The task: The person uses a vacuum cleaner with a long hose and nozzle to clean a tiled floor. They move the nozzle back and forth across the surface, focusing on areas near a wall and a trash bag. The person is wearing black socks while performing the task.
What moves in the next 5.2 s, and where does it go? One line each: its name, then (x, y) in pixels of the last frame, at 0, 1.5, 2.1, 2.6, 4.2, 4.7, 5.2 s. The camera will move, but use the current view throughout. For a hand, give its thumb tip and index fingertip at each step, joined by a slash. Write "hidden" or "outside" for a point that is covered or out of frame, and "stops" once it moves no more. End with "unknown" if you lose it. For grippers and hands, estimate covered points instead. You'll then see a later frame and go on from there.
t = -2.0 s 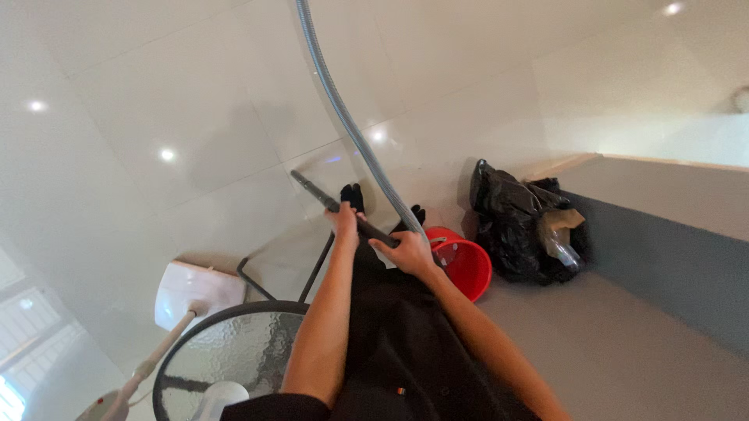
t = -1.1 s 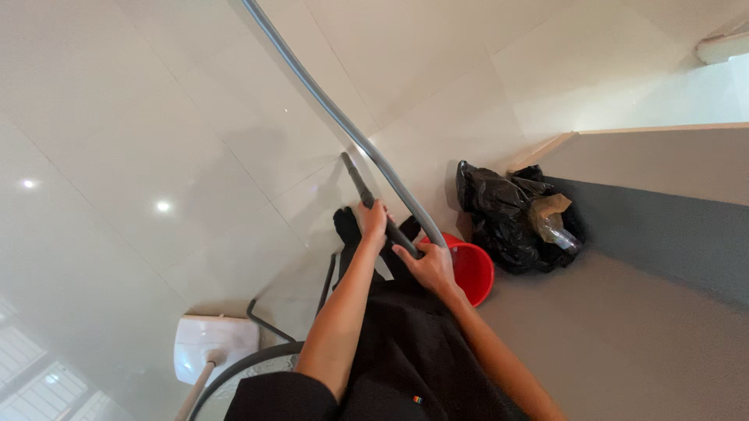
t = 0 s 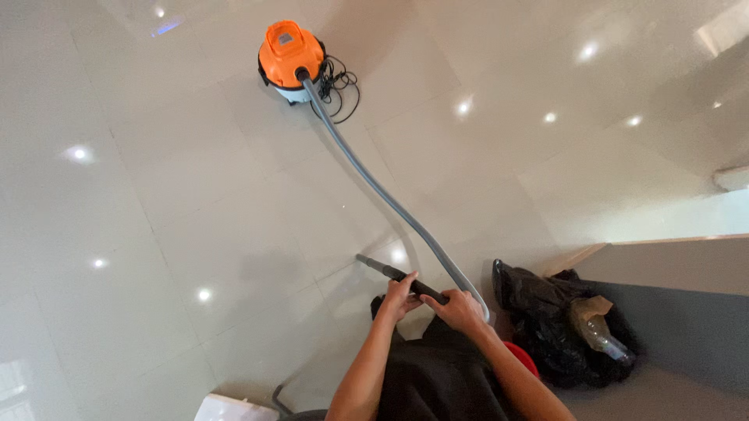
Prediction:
black vacuum nozzle wand with grey hose: (399, 276) (373, 290) (471, 267) (427, 272) (329, 272) (371, 243) (359, 233)
left hand: (415, 274)/(402, 281) (383, 284)/(386, 292) (466, 275)/(456, 273) (438, 267)/(427, 277) (352, 267)/(344, 278) (395, 239)/(383, 251) (393, 230)/(387, 243)
right hand: (422, 299)/(441, 305) (397, 311)/(417, 313) (481, 291)/(499, 296) (452, 293)/(470, 295) (354, 286)/(373, 290) (393, 264)/(409, 272) (384, 258)/(404, 264)

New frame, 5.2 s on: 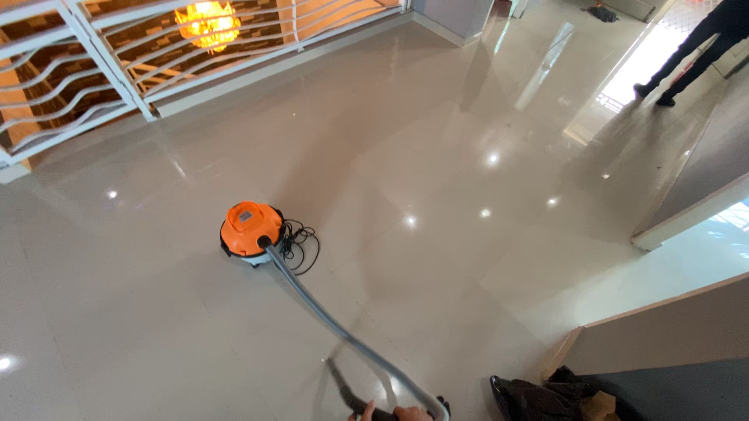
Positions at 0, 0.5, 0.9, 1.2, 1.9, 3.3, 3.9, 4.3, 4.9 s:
black vacuum nozzle wand with grey hose: (350, 398) (356, 405) (349, 410) (314, 413) (269, 420) (388, 322) (386, 268) (401, 252) (462, 270)
left hand: (383, 382)/(381, 399) (382, 383)/(382, 403) (364, 393)/(368, 413) (328, 393)/(335, 408) (271, 410)/(282, 420) (384, 317)/(387, 311) (378, 265)/(378, 261) (387, 245)/(386, 243) (450, 273)/(458, 277)
right hand: outside outside outside outside (293, 420)/(310, 403) (397, 294)/(387, 292) (381, 238)/(374, 240) (386, 215)/(381, 223) (440, 232)/(431, 234)

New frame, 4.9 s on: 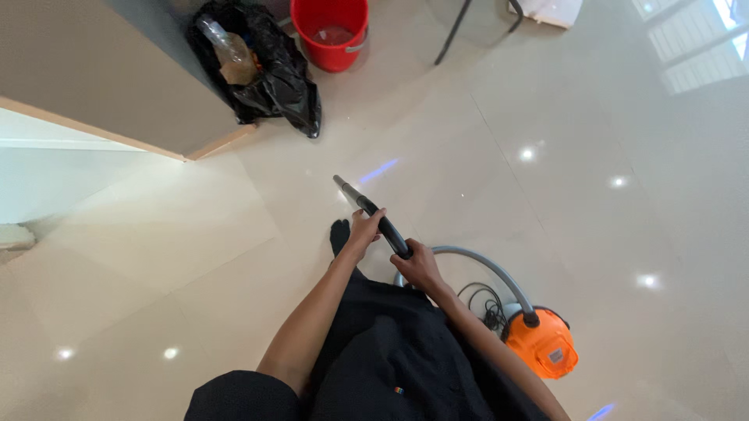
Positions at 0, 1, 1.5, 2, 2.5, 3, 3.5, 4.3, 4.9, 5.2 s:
black vacuum nozzle wand with grey hose: (370, 209) (311, 161) (329, 164) (281, 152) (258, 149) (323, 145) (275, 157) (326, 131) (328, 146) (286, 148)
left hand: (384, 210)/(359, 212) (325, 162)/(321, 167) (346, 171)/(331, 173) (304, 159)/(292, 165) (279, 148)/(277, 159) (336, 148)/(330, 157) (294, 162)/(287, 170) (338, 143)/(340, 149) (340, 159)/(331, 163) (302, 159)/(300, 167)
right hand: (395, 256)/(404, 259) (325, 198)/(343, 212) (351, 208)/(363, 219) (308, 189)/(324, 200) (272, 160)/(296, 178) (336, 167)/(358, 186) (287, 172)/(313, 191) (329, 158)/(350, 180) (332, 173)/(349, 198) (298, 172)/(320, 192)

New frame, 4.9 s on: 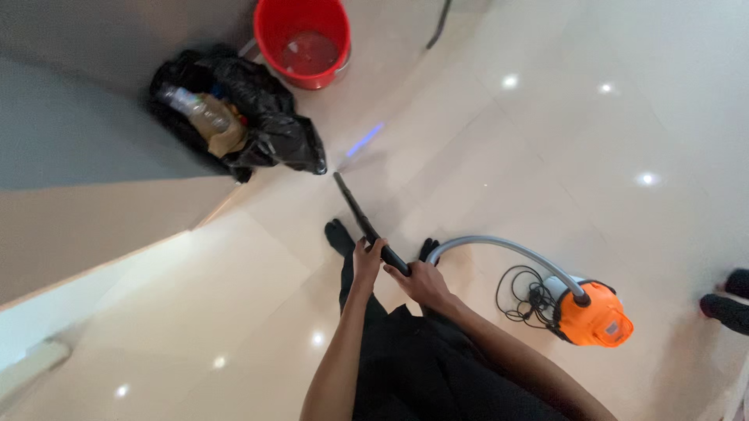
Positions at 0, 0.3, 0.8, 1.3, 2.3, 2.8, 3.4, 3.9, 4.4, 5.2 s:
black vacuum nozzle wand with grey hose: (367, 229) (324, 245) (355, 208) (348, 221) (311, 212) (294, 220) (263, 222) (326, 175) (294, 206) (373, 118)
left hand: (385, 241)/(370, 237) (344, 250)/(340, 253) (375, 224)/(368, 222) (363, 232)/(361, 235) (330, 217)/(319, 216) (308, 229)/(293, 226) (283, 225)/(269, 227) (344, 185)/(327, 181) (314, 212)/(297, 213) (390, 128)/(367, 126)
right hand: (387, 270)/(411, 290) (350, 278)/(379, 291) (375, 252)/(395, 273) (360, 262)/(384, 279) (332, 243)/(354, 263) (310, 256)/(329, 278) (287, 247)/(313, 263) (344, 210)/(367, 233) (319, 235)/(343, 254) (392, 147)/(411, 169)

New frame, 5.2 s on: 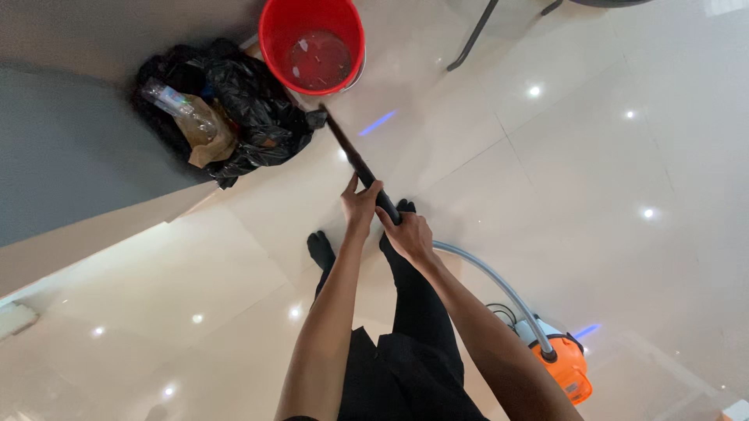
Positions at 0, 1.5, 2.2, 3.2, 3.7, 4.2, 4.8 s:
black vacuum nozzle wand with grey hose: (363, 172) (362, 185) (276, 245) (294, 254) (307, 236) (332, 238) (248, 286)
left hand: (379, 186)/(357, 174) (377, 201)/(359, 184) (297, 254)/(276, 245) (310, 267)/(297, 253) (333, 251)/(311, 238) (347, 259)/(335, 243) (274, 291)/(263, 284)
right hand: (377, 211)/(393, 235) (367, 229)/(386, 255) (299, 286)/(325, 301) (308, 301)/(336, 318) (329, 283)/(355, 301) (340, 291)/(366, 306) (270, 326)/(303, 334)

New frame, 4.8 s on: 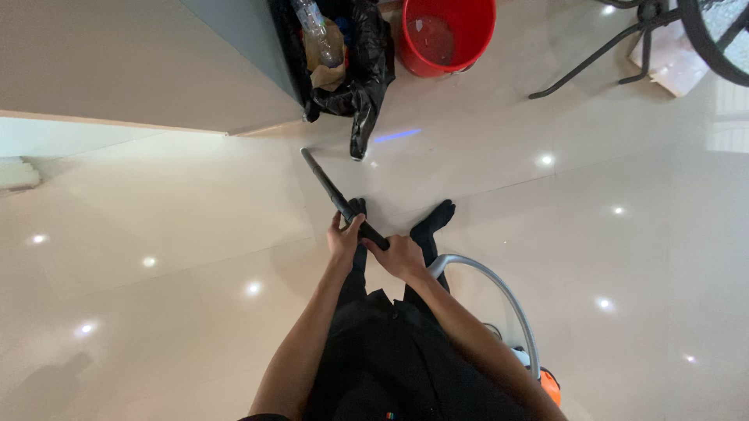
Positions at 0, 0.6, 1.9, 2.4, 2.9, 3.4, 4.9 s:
black vacuum nozzle wand with grey hose: (342, 205) (394, 206) (350, 285) (273, 256) (337, 243) (317, 245) (276, 239)
left hand: (361, 219)/(341, 213) (411, 225)/(391, 208) (361, 296)/(354, 283) (299, 269)/(285, 258) (356, 268)/(354, 259) (325, 258)/(328, 253) (289, 248)/(298, 253)
right hand: (363, 245)/(386, 264) (400, 248)/(410, 279) (348, 312)/(357, 332) (291, 294)/(301, 307) (341, 291)/(344, 314) (315, 289)/(319, 310) (289, 278)/(303, 302)

